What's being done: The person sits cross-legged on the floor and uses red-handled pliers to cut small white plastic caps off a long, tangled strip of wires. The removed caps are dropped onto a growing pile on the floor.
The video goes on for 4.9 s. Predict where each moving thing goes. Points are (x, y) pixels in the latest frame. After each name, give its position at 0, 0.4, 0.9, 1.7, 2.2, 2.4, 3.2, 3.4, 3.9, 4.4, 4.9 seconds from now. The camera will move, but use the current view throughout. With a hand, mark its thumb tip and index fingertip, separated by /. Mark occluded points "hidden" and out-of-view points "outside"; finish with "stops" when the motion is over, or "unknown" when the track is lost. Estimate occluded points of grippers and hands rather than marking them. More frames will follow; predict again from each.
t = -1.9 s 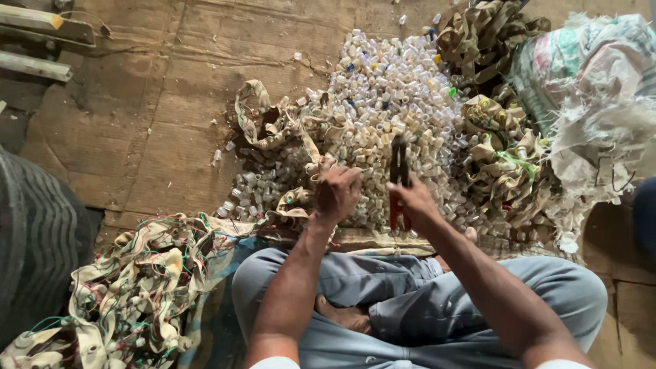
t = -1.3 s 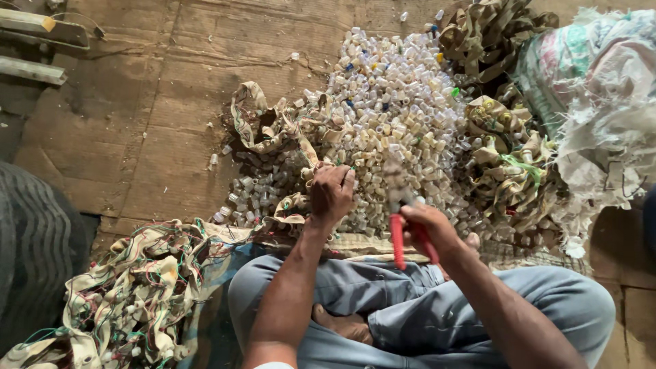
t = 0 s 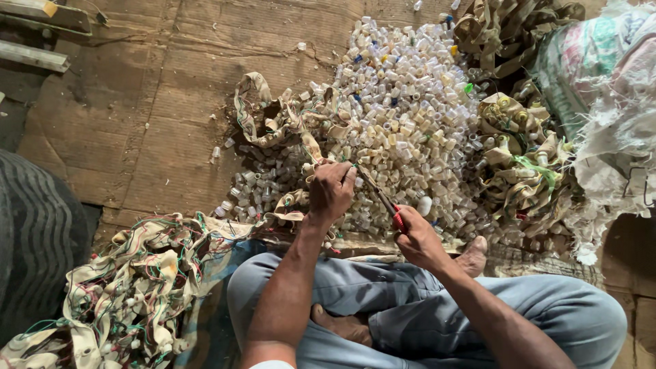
red-handled pliers: (387, 203) (386, 202) (386, 205) (386, 205) (383, 210) (380, 212) (379, 209) (380, 207) (376, 208) (374, 213) (385, 203)
left hand: (353, 171)/(351, 170) (349, 173)/(351, 171) (348, 177)/(349, 173) (345, 185)/(347, 184) (351, 178)/(353, 171) (347, 179)/(349, 174) (341, 174)/(346, 177) (340, 178)/(349, 175) (344, 170)/(348, 172) stops
right hand: (400, 235)/(395, 220) (404, 234)/(399, 220) (410, 234)/(397, 213) (406, 229)/(400, 212) (400, 245)/(389, 233) (391, 245)/(386, 233) (382, 236)/(394, 229) (380, 227)/(390, 226) (378, 228)/(384, 239) (376, 231)/(376, 235) (387, 231)/(381, 223)

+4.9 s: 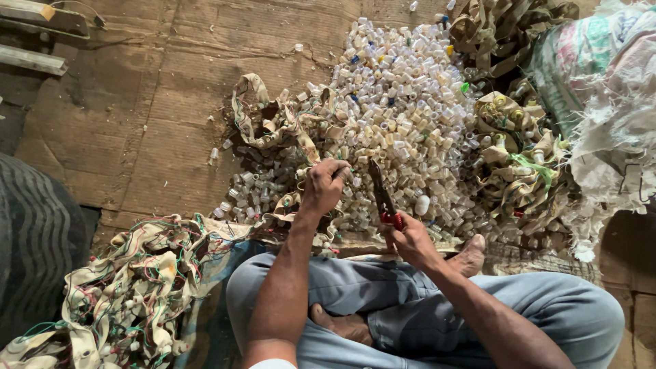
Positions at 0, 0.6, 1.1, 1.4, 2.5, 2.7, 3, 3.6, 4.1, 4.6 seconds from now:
red-handled pliers: (384, 202) (381, 206) (381, 205) (378, 207) (403, 199) (388, 216) (392, 237) (379, 238) stops
tangled beige strip with wires: (309, 150) (308, 149) (306, 149) (306, 150) (298, 151) (302, 178) (304, 181) (294, 169) (309, 170) (311, 173)
left hand: (346, 170)/(347, 167) (348, 174)/(350, 172) (344, 177)/(349, 172) (345, 176)/(349, 173) (319, 163)/(319, 177) (276, 165)/(290, 175) (263, 175)/(271, 191) (305, 185)/(295, 165) (325, 196)/(324, 172) (341, 192)/(343, 184)
right hand: (387, 230)/(381, 222) (396, 231)/(386, 206) (392, 227)/(392, 206) (379, 227)/(379, 227) (403, 217)/(400, 214) (391, 233)/(391, 233) (389, 231)/(397, 216) (306, 169)/(306, 168) (339, 185)/(333, 176) (352, 189)/(350, 180)

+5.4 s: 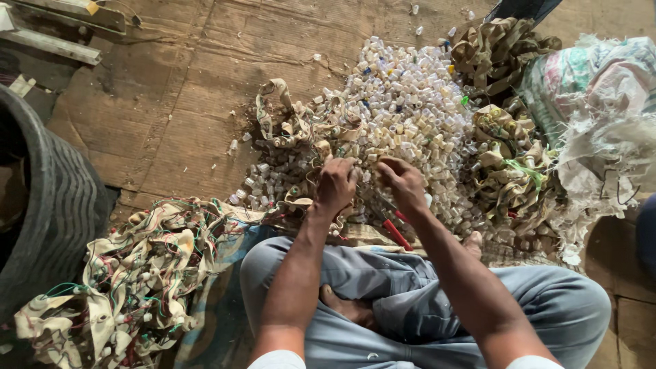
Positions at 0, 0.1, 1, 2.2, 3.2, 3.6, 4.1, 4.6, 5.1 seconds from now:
red-handled pliers: (387, 220) (387, 220) (401, 195) (417, 171) (384, 200) (385, 202) (384, 196) (382, 207) (385, 218)
tangled beige strip with wires: (324, 152) (324, 151) (324, 147) (323, 148) (324, 151) (323, 152) (327, 164) stops
left hand: (356, 170)/(354, 160) (353, 169)/(354, 158) (355, 163)/(353, 161) (358, 162)/(354, 159) (353, 170)/(356, 172) (351, 172)/(356, 173) (325, 147)/(333, 152) (280, 149)/(282, 154) (288, 152)/(288, 161)
right hand: (384, 168)/(381, 163) (388, 189)/(390, 186) (405, 219)/(406, 223) (409, 196)/(406, 197) (387, 219)/(393, 218) (380, 217)/(388, 217) (384, 209)/(389, 218) (382, 217)/(384, 221) (350, 186)/(349, 159)

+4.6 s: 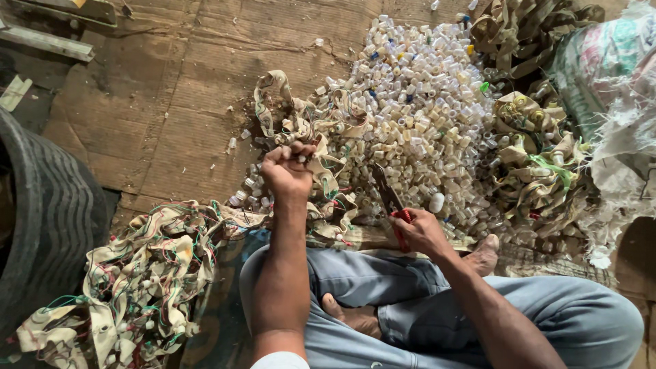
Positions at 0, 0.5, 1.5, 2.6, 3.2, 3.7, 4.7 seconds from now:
tangled beige strip with wires: (322, 166) (326, 167) (360, 169) (373, 189) (410, 215) (412, 191) (405, 182)
left hand: (280, 149)/(283, 155) (289, 153)/(289, 163) (298, 90)/(293, 96) (327, 198)/(316, 163) (272, 251)/(259, 214) (408, 201)/(410, 193) (409, 203)/(411, 190)
right hand: (392, 218)/(394, 221) (356, 188)/(355, 159) (437, 227)/(435, 209) (480, 179)/(484, 164) (435, 208)/(427, 184) (426, 202)/(424, 181) (423, 196)/(417, 188)

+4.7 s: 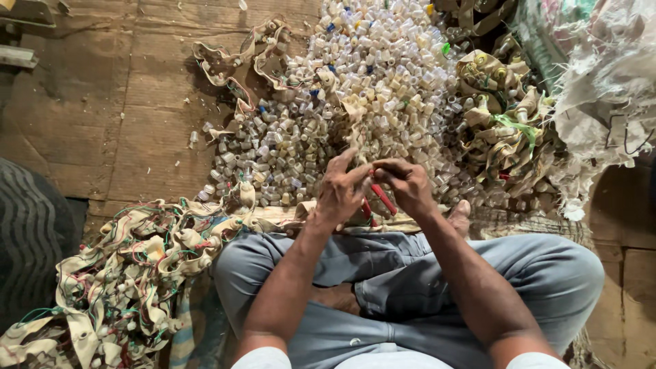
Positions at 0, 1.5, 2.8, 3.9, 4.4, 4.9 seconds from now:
red-handled pliers: (373, 193) (381, 180) (376, 181) (380, 178) (371, 199) (371, 199)
tangled beige strip with wires: (361, 159) (342, 143) (344, 138) (339, 150) (339, 155) (341, 142)
left hand: (365, 180)/(366, 167) (335, 151)/(334, 145) (340, 154)/(342, 145) (312, 138)/(319, 138) (317, 141)/(323, 143) (342, 160)/(346, 144)
right hand: (380, 171)/(375, 163) (391, 207)/(390, 198) (376, 198)/(381, 199) (382, 198)/(379, 197) (364, 168)/(363, 150) (357, 154)/(351, 150)

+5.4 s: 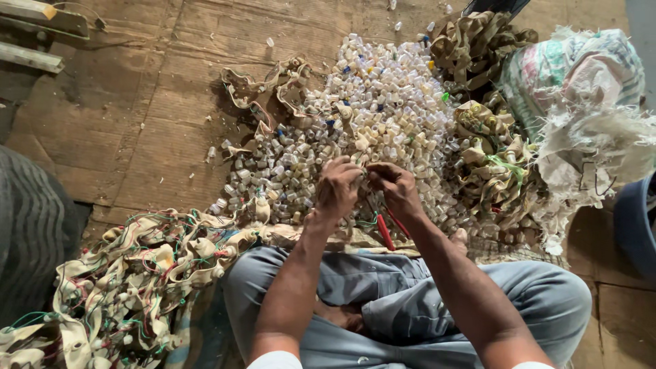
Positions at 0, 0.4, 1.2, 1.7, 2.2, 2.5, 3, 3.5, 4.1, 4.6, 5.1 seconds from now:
red-handled pliers: (382, 217) (384, 213) (394, 195) (384, 199) (387, 200) (388, 199) (406, 197) (387, 202) (391, 221) stops
tangled beige strip with wires: (359, 162) (359, 161) (357, 160) (360, 158) (360, 158) (360, 158) (343, 166) (345, 167) (350, 171) (364, 172) (367, 174)
left hand: (358, 176)/(362, 172) (358, 172)/(356, 168) (352, 168)/(352, 164) (358, 174)/(360, 169) (359, 176)/(363, 171) (359, 177)/(363, 169) (327, 159)/(333, 163) (337, 158)/(338, 157) (333, 156)/(340, 157) (360, 173)/(363, 168) (368, 170)/(371, 167)
right hand: (374, 174)/(369, 166) (390, 224)/(401, 203) (396, 218)/(394, 227) (389, 226)/(386, 215) (382, 226)/(395, 216) (382, 220)/(390, 216) (398, 218)/(398, 215) (389, 222)/(387, 217) (368, 172)/(365, 164) (381, 177)/(374, 170) (381, 173)/(376, 169)

